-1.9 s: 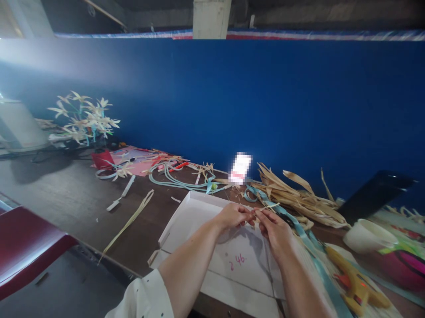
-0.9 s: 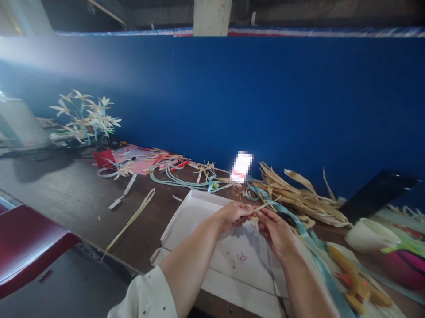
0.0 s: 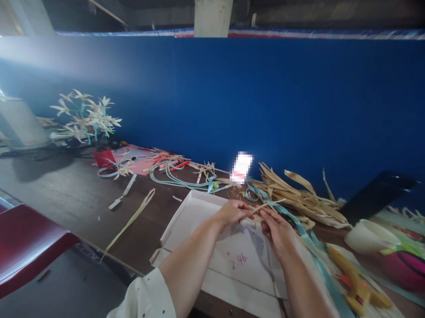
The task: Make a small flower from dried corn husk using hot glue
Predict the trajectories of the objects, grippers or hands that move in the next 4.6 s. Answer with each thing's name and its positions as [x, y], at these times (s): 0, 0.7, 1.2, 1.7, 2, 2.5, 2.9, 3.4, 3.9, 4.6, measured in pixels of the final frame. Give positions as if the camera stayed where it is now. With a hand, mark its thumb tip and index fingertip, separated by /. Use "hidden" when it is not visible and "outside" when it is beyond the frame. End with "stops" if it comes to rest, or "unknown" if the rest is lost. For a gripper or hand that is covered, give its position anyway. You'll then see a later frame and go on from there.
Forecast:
left hand: [257, 212]/[255, 213] [254, 212]/[254, 211] [252, 214]/[255, 217] [252, 217]/[253, 219] [252, 217]/[252, 218] [251, 216]/[251, 214] [250, 214]/[251, 214] [242, 207]/[245, 207] [232, 199]/[233, 201] [226, 193]/[220, 187]
right hand: [259, 210]/[258, 207] [255, 213]/[254, 215] [254, 216]/[252, 219] [254, 217]/[251, 219] [255, 216]/[255, 223] [254, 215]/[253, 219] [254, 216]/[253, 219] [259, 212]/[259, 215] [287, 213]/[288, 216] [279, 211]/[280, 214]

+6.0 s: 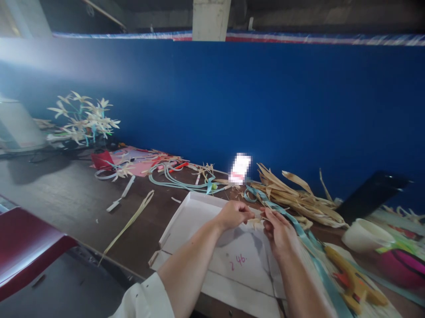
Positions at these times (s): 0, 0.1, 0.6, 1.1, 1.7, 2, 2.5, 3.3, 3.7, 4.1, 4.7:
left hand: [256, 215]/[251, 219] [256, 214]/[252, 218] [257, 214]/[256, 215] [257, 215]/[257, 215] [258, 218]/[258, 218] [258, 218]/[259, 221] [256, 211]/[254, 221] [261, 217]/[260, 221] stops

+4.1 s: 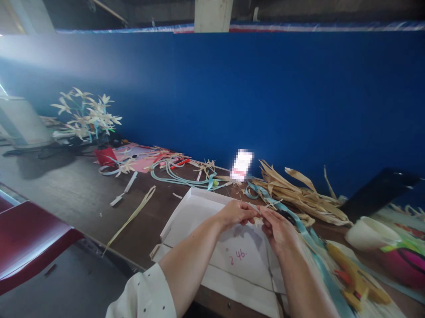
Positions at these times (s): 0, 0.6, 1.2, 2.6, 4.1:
right hand: [260, 207]/[258, 207] [260, 206]/[261, 211] [259, 206]/[264, 215] [272, 202]/[273, 214] [270, 204]/[271, 210]

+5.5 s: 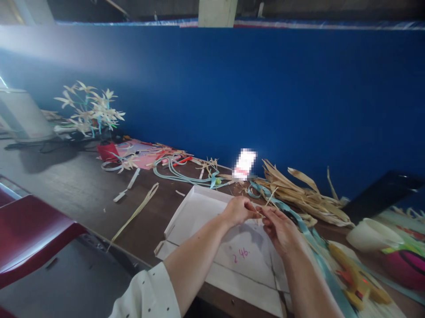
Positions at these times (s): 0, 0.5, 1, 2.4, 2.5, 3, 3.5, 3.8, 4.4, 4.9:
left hand: [264, 217]/[254, 214] [258, 213]/[257, 215] [258, 209]/[257, 211] [258, 208]/[260, 214] [257, 207]/[258, 211] [260, 207]/[259, 207] [259, 205]/[261, 207] [258, 206]/[259, 208] [258, 204]/[258, 207] [259, 208]/[259, 209]

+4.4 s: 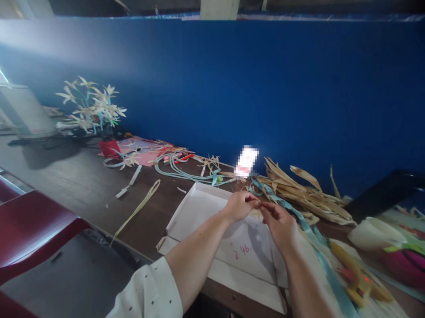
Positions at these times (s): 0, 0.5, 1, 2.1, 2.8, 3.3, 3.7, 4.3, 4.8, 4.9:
small corn husk flower with thin tying strip: [256, 214] [259, 215] [259, 211] [264, 215] [264, 213] [266, 210] [265, 210] [263, 214] [266, 215] [267, 215]
left hand: [259, 201]/[259, 204] [260, 205]/[260, 206] [253, 197]/[254, 200] [264, 206]/[262, 209] [265, 207]/[262, 210] [266, 209]/[263, 211] [264, 207]/[261, 209] [263, 204]/[262, 207] [265, 215]/[265, 217] [266, 215]/[265, 217]
right hand: [261, 205]/[260, 204] [262, 207]/[263, 211] [280, 202]/[278, 205] [276, 201]/[274, 203] [280, 201]/[280, 204] [282, 201]/[282, 205] [284, 200]/[280, 200] [271, 202]/[270, 206] stops

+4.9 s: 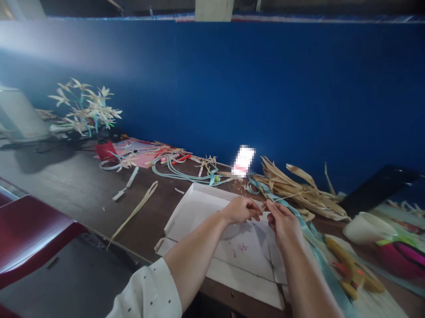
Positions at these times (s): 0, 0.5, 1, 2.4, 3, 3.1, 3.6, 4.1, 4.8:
small corn husk flower with thin tying strip: [264, 213] [262, 211] [261, 214] [259, 213] [255, 212] [255, 212] [254, 212] [259, 212] [259, 213]
left hand: [262, 214]/[262, 215] [260, 211]/[260, 214] [261, 208]/[259, 211] [257, 205]/[259, 205] [238, 209]/[240, 211] [238, 209]/[239, 210] [239, 211]/[239, 211] [256, 207]/[254, 207] [258, 206]/[257, 207]
right hand: [268, 200]/[266, 204] [272, 199]/[268, 202] [260, 204]/[258, 204] [271, 201]/[271, 202] [274, 200]/[275, 202] [272, 200]/[272, 202] [270, 200]/[271, 202] [265, 201]/[265, 202] [262, 203]/[261, 202]

